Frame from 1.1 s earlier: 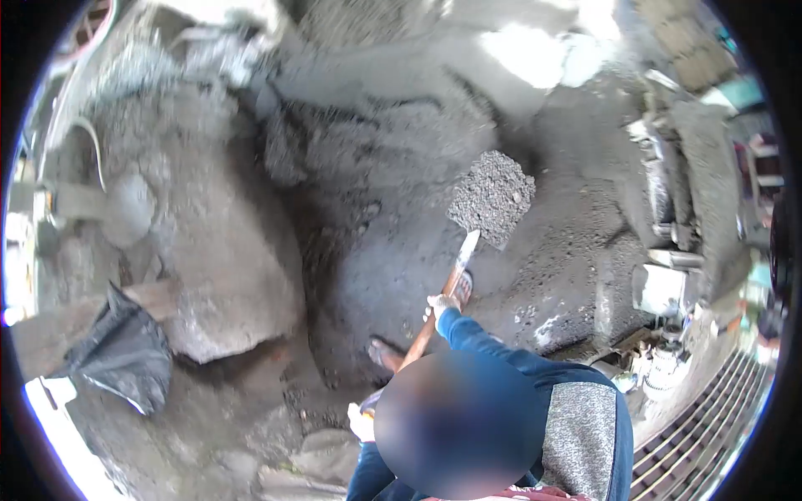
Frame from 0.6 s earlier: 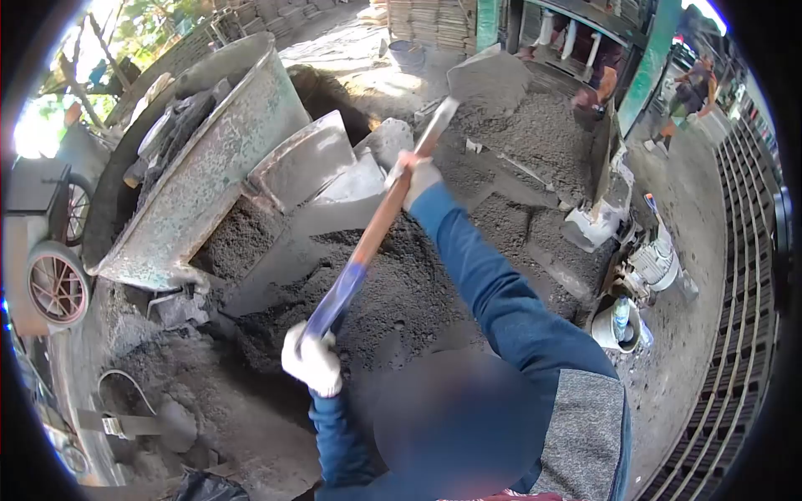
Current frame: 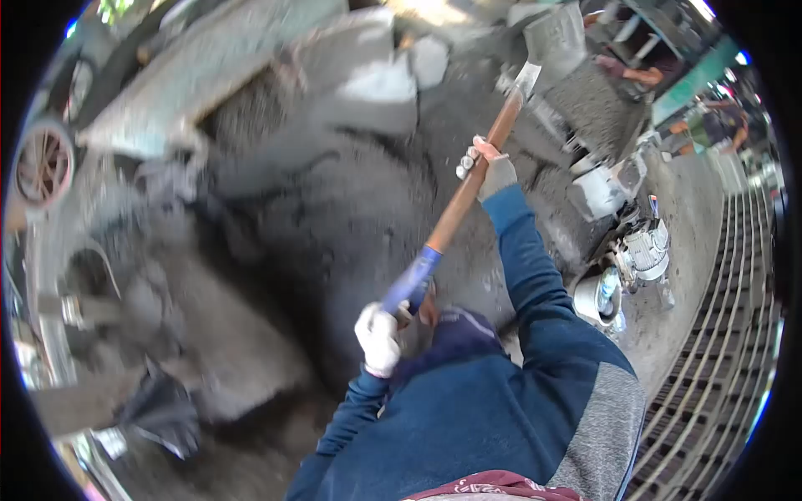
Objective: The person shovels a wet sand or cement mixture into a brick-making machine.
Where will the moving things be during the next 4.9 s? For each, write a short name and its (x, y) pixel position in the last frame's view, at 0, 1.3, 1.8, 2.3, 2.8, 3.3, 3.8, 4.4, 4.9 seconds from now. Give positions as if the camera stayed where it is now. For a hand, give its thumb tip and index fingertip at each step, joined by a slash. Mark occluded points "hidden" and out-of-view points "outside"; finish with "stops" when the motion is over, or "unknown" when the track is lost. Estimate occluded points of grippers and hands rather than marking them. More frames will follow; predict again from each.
wooden shovel with blue D-grip: (471, 183) (433, 248) (518, 45) (552, 135) (385, 286) (363, 301) (338, 313) (334, 349) (360, 384)
left hand: (399, 315)/(398, 320) (393, 376)/(411, 377) (430, 89)/(421, 115) (494, 249)/(487, 241) (380, 413)/(366, 405) (339, 383)/(331, 373) (343, 393)/(334, 390) (363, 429)/(360, 422) (383, 476)/(382, 463)
right hand: (480, 140)/(479, 143) (420, 273)/(423, 273) (506, 26)/(509, 34) (553, 112)/(554, 122) (392, 217)/(396, 224) (369, 283)/(373, 286) (350, 329)/(350, 331) (348, 355)/(351, 356) (380, 395)/(384, 391)

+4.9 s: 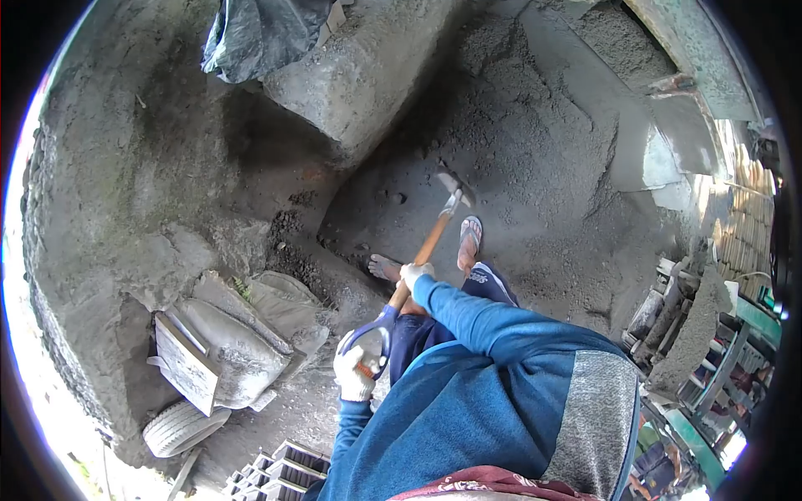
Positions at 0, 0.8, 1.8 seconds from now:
wooden shovel with blue D-grip: (426, 249) (354, 261) (438, 237)
left hand: (358, 349)/(361, 332) (294, 365)/(297, 350) (321, 401)/(324, 388)
right hand: (401, 266)/(404, 267) (342, 275)/(345, 277) (447, 184)/(451, 185)

